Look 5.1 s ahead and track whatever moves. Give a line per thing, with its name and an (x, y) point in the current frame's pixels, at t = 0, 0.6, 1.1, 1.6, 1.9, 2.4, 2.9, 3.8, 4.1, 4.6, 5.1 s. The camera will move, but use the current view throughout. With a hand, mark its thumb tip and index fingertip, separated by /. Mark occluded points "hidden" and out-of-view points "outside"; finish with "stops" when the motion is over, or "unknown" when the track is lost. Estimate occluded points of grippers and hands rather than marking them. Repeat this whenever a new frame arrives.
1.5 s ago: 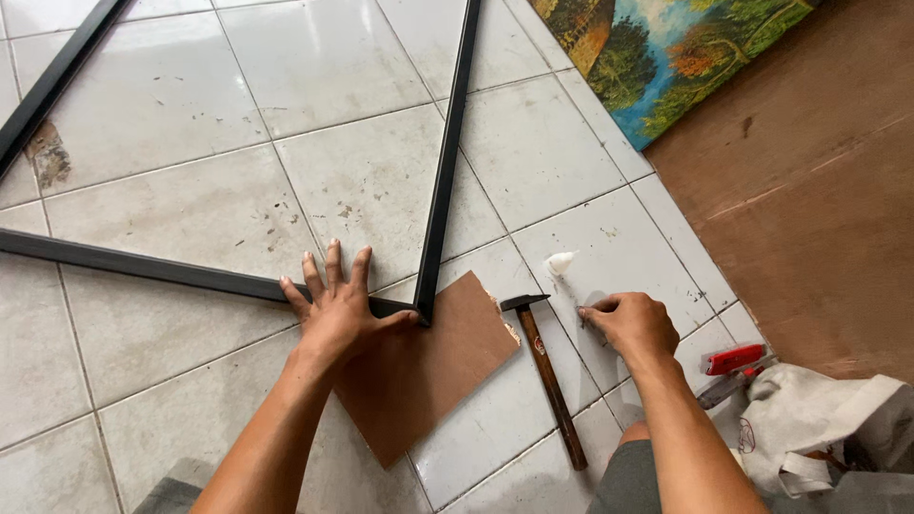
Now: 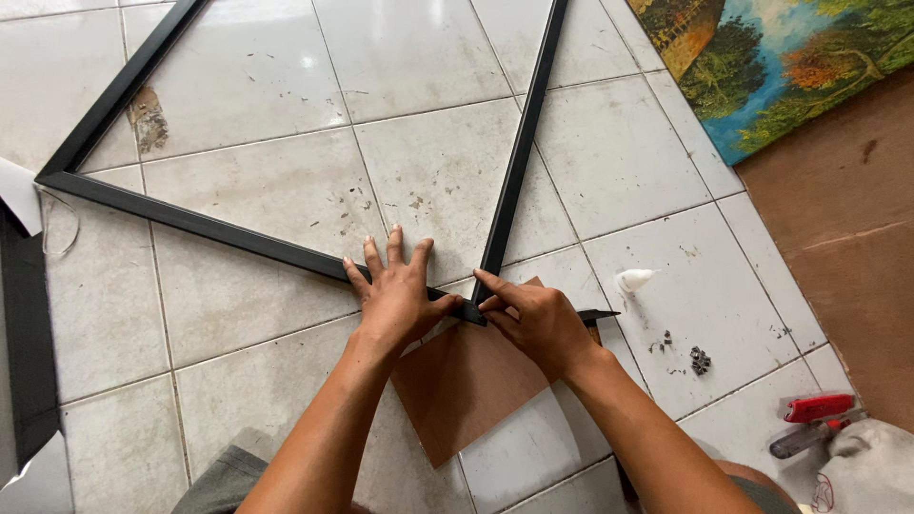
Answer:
black picture frame: (340, 114) (329, 110) (333, 107) (333, 111) (335, 110) (336, 111) (340, 101) (308, 30) (275, 14) outside outside
wooden-handled hammer: (603, 350) (617, 392) (545, 375) (526, 377) (529, 371) (539, 368) (611, 387) (597, 376) stops
large brown board: (471, 377) (471, 377) (471, 377) (471, 377) (471, 377) (471, 377) (471, 377) (471, 377) (471, 377) (460, 353) (412, 326)
left hand: (453, 306)/(428, 248) (466, 315)/(430, 251) (469, 316)/(420, 243) (468, 315)/(416, 242) (469, 316)/(417, 244) (469, 319)/(416, 245) (421, 312)/(388, 276) (370, 201)/(330, 176) (384, 206)/(353, 182) (497, 390)/(470, 299) (400, 347)/(388, 348)
right hand: (490, 312)/(473, 269) (584, 365)/(604, 345) (528, 365)/(520, 317) (521, 376)/(491, 317) (522, 369)/(495, 310) (523, 373)/(509, 331) (592, 362)/(612, 369) (379, 235)/(369, 231) (475, 182)/(456, 141) (609, 359)/(609, 348) (808, 379)/(799, 379)

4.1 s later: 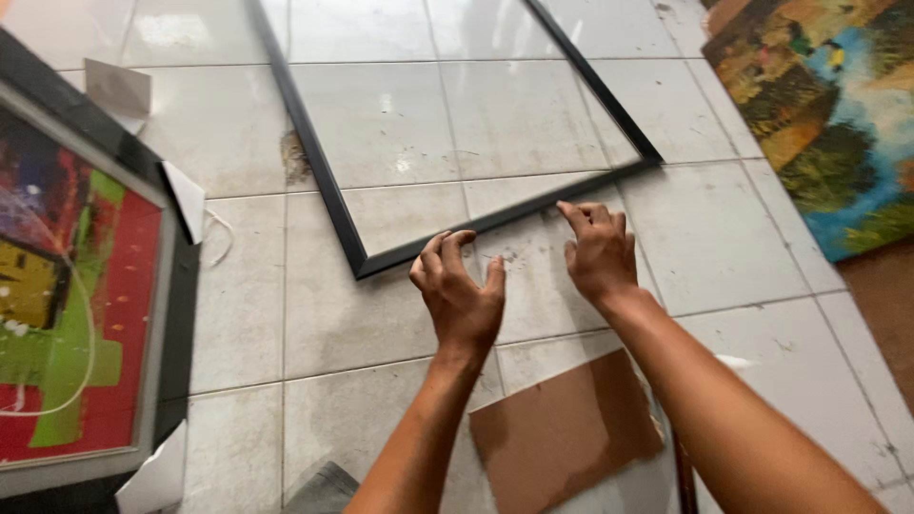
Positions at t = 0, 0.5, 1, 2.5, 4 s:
large brown board: (566, 431) (548, 412) (497, 376) (566, 479) (566, 479)
left hand: (496, 263)/(472, 238) (580, 461)/(562, 362) (483, 397)/(467, 395) (611, 465)/(615, 435) (626, 482)/(624, 441)
right hand: (571, 247)/(559, 208) (704, 451)/(703, 438) outside (628, 497)/(614, 455) outside/(657, 509)

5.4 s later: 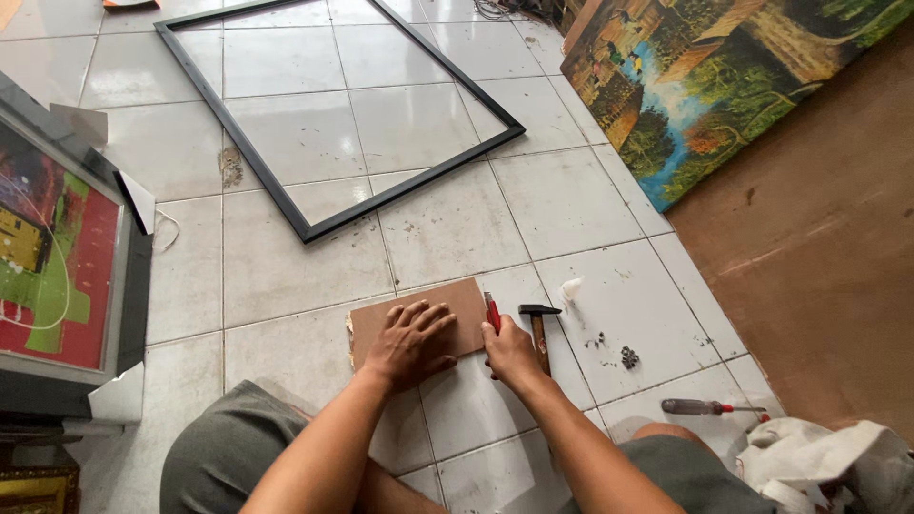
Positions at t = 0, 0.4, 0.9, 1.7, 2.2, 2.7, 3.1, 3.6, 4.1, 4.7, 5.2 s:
large brown board: (418, 327) (414, 326) (414, 328) (417, 328) (423, 330) (423, 322) (412, 332) (298, 324) stops
red utility knife: (493, 317) (472, 295) (469, 296) (473, 303) (492, 361) (507, 331) (487, 296) (461, 302) (505, 334) (471, 305) (472, 326)
left hand: (449, 361)/(453, 318) (452, 361)/(455, 317) (452, 361)/(454, 319) (455, 357)/(453, 318) (457, 358)/(454, 318) (446, 347)/(445, 312) (441, 318)/(417, 294) (356, 284)/(327, 277) (458, 338)/(424, 312) (453, 356)/(444, 299) (452, 354)/(443, 301)
right hand: (485, 325)/(489, 332) (468, 306)/(477, 311) (469, 306)/(476, 311) (473, 316)/(480, 322) (495, 380)/(502, 380) (492, 339)/(507, 347) (460, 318)/(471, 318) (453, 330)/(457, 318) (490, 343)/(497, 340) (467, 310)/(478, 325) (470, 332)/(480, 345)

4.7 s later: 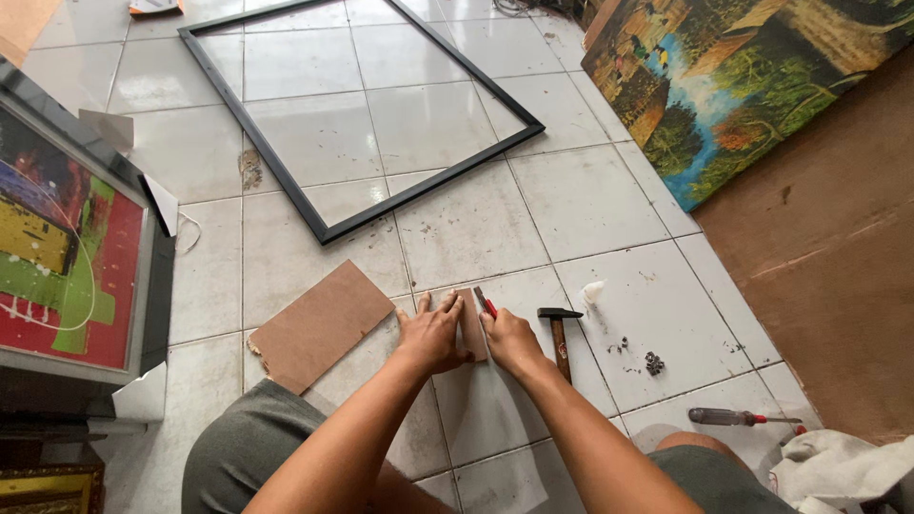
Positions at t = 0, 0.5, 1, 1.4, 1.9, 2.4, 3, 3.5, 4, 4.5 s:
red utility knife: (488, 307) (489, 329) (538, 347) (490, 324) (479, 323) (481, 340) (514, 342) (518, 353) (508, 334) (543, 333)
narrow brown board strip: (471, 324) (469, 325) (458, 316) (458, 316) (460, 317) (461, 318) (466, 344) (475, 367) (460, 358) (465, 363)
small brown board square: hidden hidden hidden hidden hidden hidden hidden hidden (492, 349) (524, 336)
left hand: (470, 360)/(461, 301) (469, 358)/(460, 303) (458, 340)/(456, 309) (457, 330)/(455, 323) (462, 324)/(452, 327) (461, 324)/(449, 326) (460, 345)/(463, 334) (471, 371)/(478, 363) (457, 361)/(459, 354) (459, 358)/(468, 323)
right hand: (485, 312)/(495, 328) (487, 336)/(497, 348) (533, 361)/(527, 370) (490, 339)/(498, 345) (481, 337)/(489, 339) (483, 360)/(490, 359) (494, 365)/(502, 353) (493, 358)/(498, 360) (491, 350)/(499, 351) (520, 341)/(526, 346)

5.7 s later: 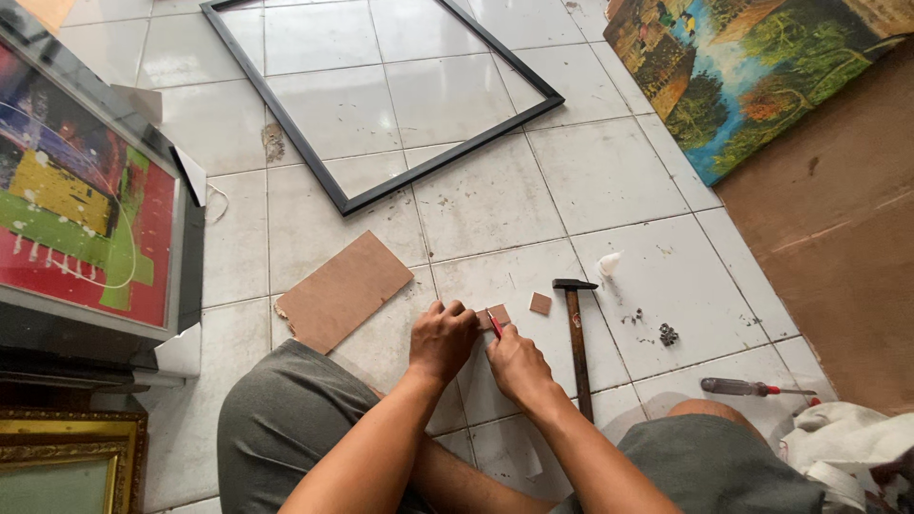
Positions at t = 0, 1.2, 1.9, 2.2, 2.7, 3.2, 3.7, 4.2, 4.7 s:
red utility knife: (496, 326) (530, 325) (520, 308) (531, 314) (498, 322) (493, 318) (495, 326) (517, 359) (528, 313)
narrow brown board strip: (480, 318) (486, 338) (417, 308) (396, 315) stops
small brown board square: hidden hidden (482, 324) (484, 323) (485, 315) (483, 315) (489, 316) (490, 317) (492, 295)
left hand: (472, 325)/(467, 329) (495, 331)/(500, 328) (437, 310)/(418, 283) (466, 331)/(475, 320) (478, 321)/(476, 325) (482, 322)/(475, 322) (483, 320)/(475, 321) (482, 318)/(478, 324) (468, 296)/(477, 285)
right hand: (497, 340)/(506, 346) (511, 336)/(510, 332) (495, 315)/(503, 307) (521, 318)/(518, 323) (500, 335)/(506, 335) (494, 333)/(504, 335) (499, 345)/(507, 348) (519, 377)/(527, 380) (518, 325)/(519, 326)

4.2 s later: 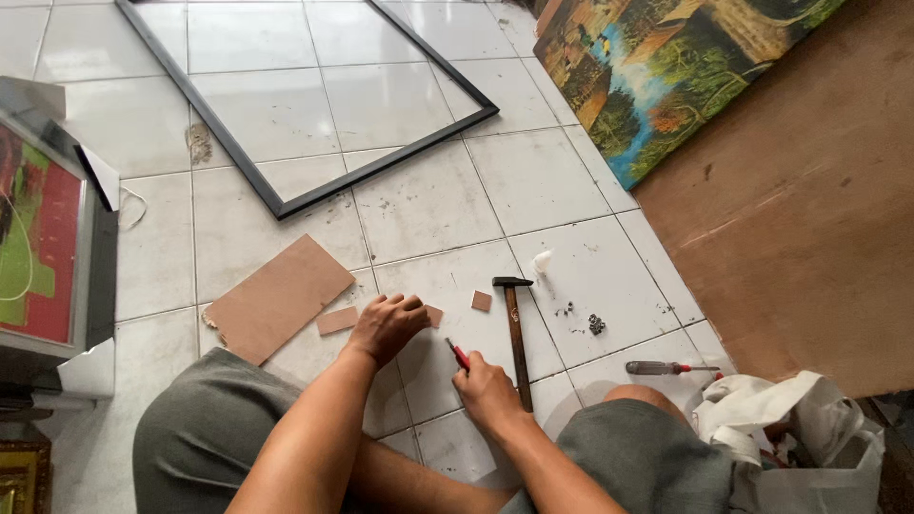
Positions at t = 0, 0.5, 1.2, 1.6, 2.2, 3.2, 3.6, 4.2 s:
red utility knife: (460, 356) (469, 310) (447, 305) (444, 306) (454, 337) (465, 309) (461, 310) (455, 322)
small brown board square: (433, 316) (434, 294) (438, 300) (442, 301) (442, 303) (430, 316) (435, 327) (417, 312)
left hand: (425, 317)/(421, 323) (411, 296)/(420, 285) (430, 308)/(428, 312) (435, 304)/(426, 308) (436, 305)/(425, 309) (430, 320)/(428, 306) (432, 323)/(427, 322) (415, 316)/(416, 329)
right hand: (462, 372)/(471, 375) (460, 322)/(461, 323) (445, 317)/(455, 321) (446, 319)/(455, 324) (456, 353)/(463, 360) (448, 331)/(454, 319) (441, 333)/(446, 322) (454, 333)/(460, 334)

